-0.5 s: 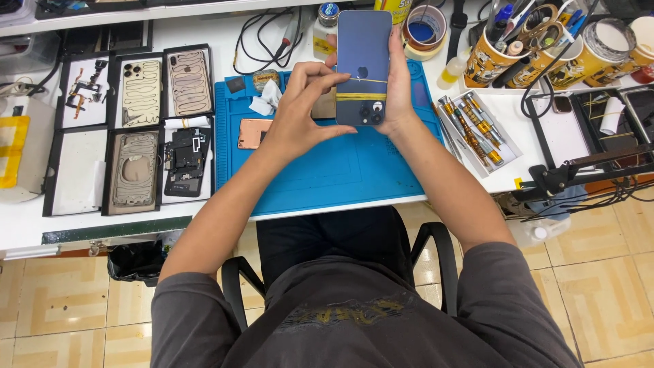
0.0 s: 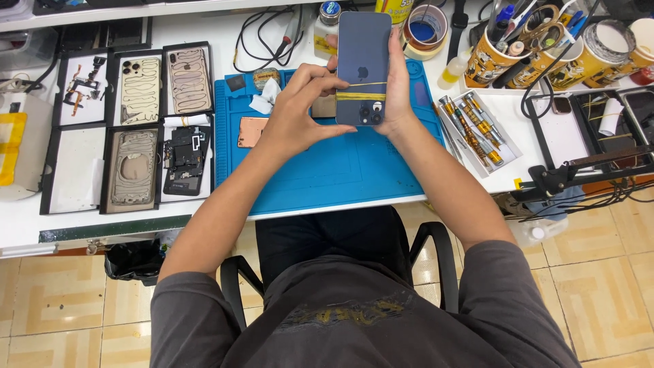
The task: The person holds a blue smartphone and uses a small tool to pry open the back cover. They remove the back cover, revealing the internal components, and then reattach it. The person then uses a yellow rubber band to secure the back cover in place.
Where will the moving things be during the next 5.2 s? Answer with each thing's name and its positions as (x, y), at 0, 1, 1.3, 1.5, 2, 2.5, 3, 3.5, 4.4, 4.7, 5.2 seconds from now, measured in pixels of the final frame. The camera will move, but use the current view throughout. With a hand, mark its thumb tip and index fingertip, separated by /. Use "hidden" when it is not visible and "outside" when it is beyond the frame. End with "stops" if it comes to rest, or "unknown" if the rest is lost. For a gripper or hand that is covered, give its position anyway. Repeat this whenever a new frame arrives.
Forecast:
blue smartphone: (363, 68) (317, 81) (322, 77) (329, 78) (328, 79) (331, 80) (328, 79) (326, 63) (353, 48) (395, 26) (362, 66)
yellow rubber band: (367, 84) (329, 94) (336, 86) (342, 86) (343, 92) (346, 96) (345, 95) hidden hidden hidden hidden
left hand: (355, 129)/(347, 82) (297, 64)/(290, 88) (295, 62)/(295, 80) (302, 67)/(297, 86) (302, 67)/(300, 85) (305, 69)/(303, 84) (303, 67)/(300, 85) (304, 66)/(287, 41) (330, 87)/(330, 76) (348, 112)/(354, 99) (328, 96)/(331, 89)
right hand: (397, 32)/(341, 27) (346, 55)/(335, 63) (368, 52)/(355, 63) (387, 48)/(369, 62) (388, 55)/(367, 65) (395, 53)/(373, 66) (382, 48)/(367, 59) (340, 57)/(325, 49) (370, 39)/(366, 19) (407, 17)/outside (364, 46)/(364, 38)

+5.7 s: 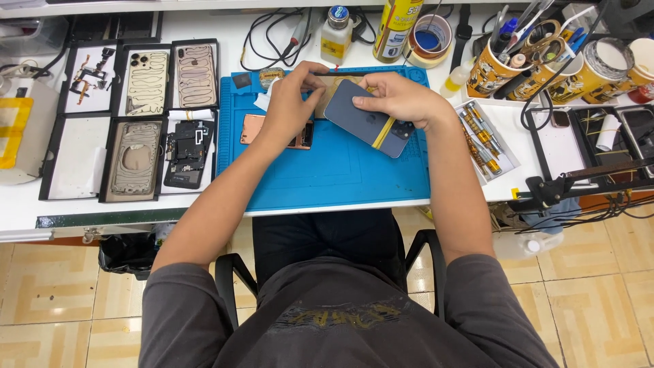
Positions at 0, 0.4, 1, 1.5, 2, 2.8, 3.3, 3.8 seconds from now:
blue smartphone: (369, 119) (363, 129) (353, 124) (354, 110) (370, 71) (360, 91) (347, 90) (336, 74)
yellow rubber band: (329, 87) (332, 85) (334, 72) (325, 74) (365, 74) (350, 79) (338, 78) (328, 62)
left hand: (323, 89)/(327, 72) (325, 85)/(328, 79) (328, 76)/(331, 69) (317, 65)/(319, 69) (339, 89)/(332, 118) (338, 86)/(345, 70) (322, 69)/(321, 66) (305, 57)/(308, 57)
right hand: (352, 100)/(351, 102) (343, 113)/(349, 117) (343, 100)/(331, 79) (349, 84)/(346, 81) (380, 44)/(368, 44) (359, 64)/(355, 64) (353, 61)/(357, 56) (345, 64)/(348, 43)

